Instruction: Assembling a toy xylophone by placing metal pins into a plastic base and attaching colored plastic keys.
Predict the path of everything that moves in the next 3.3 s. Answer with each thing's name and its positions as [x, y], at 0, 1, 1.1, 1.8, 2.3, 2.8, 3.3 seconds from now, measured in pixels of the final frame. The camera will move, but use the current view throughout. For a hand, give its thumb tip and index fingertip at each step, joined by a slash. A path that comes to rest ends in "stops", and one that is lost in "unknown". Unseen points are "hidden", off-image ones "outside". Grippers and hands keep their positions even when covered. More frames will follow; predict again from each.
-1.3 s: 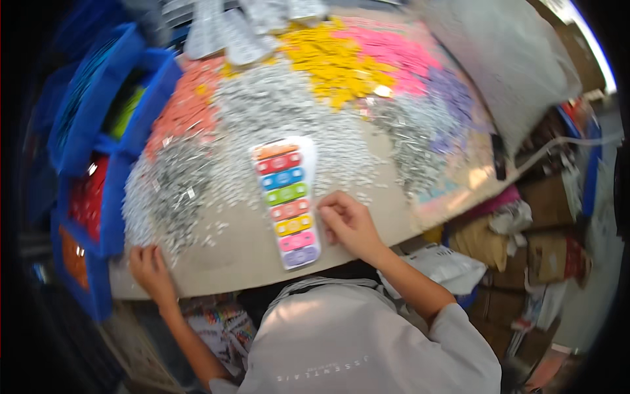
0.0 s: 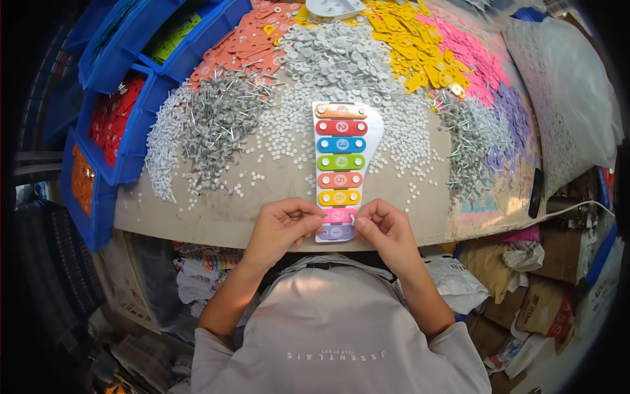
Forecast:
left hand: [318, 219]/[321, 216] [339, 213]/[335, 187] [314, 202]/[311, 187] [169, 159]/[165, 157] [284, 217]/[278, 216] [324, 240]/[326, 233] [333, 233]/[320, 199]
right hand: [357, 220]/[357, 220] [362, 208]/[370, 214] [393, 193]/[394, 197] [499, 160]/[501, 151] [501, 162]/[502, 156] [369, 227]/[374, 224] [354, 236]/[364, 230]

